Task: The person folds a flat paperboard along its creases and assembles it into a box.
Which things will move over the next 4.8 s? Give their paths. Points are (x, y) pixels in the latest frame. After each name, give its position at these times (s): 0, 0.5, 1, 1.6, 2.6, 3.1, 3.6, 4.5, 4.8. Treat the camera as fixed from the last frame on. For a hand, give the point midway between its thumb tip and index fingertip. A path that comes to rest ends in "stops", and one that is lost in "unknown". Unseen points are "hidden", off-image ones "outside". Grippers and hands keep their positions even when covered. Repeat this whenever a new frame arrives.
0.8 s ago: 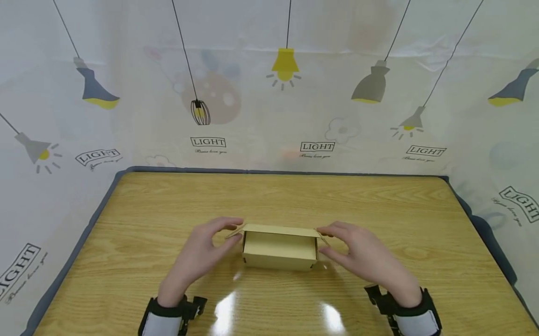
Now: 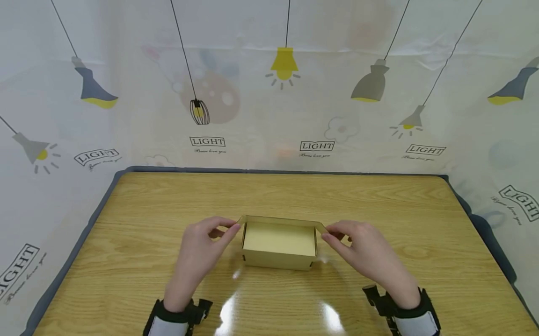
left hand: (243, 223) (246, 224) (248, 223) (247, 223) (245, 222) (247, 220) (248, 220) (251, 224) (253, 220)

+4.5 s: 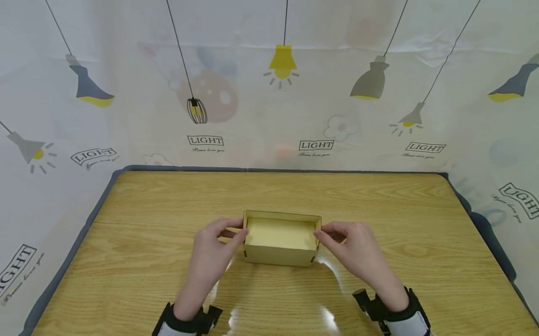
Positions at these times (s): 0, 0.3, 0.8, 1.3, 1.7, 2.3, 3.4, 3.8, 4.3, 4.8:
left hand: (249, 223) (252, 220) (259, 231) (259, 234) (260, 236) (260, 238) (260, 244) (260, 244) (260, 244) (259, 232)
right hand: (313, 232) (314, 226) (305, 237) (305, 240) (304, 241) (304, 242) (304, 247) (302, 246) (304, 245) (305, 235)

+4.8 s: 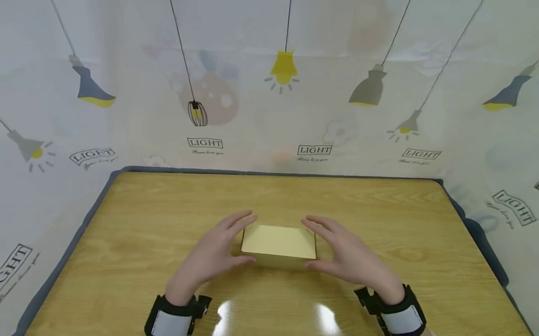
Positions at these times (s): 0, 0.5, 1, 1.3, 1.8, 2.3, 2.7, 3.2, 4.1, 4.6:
yellow cardboard box: (279, 246) (281, 247) (281, 242) (279, 236) (278, 237) (279, 237) (280, 238) (281, 238) (282, 234) (283, 230)

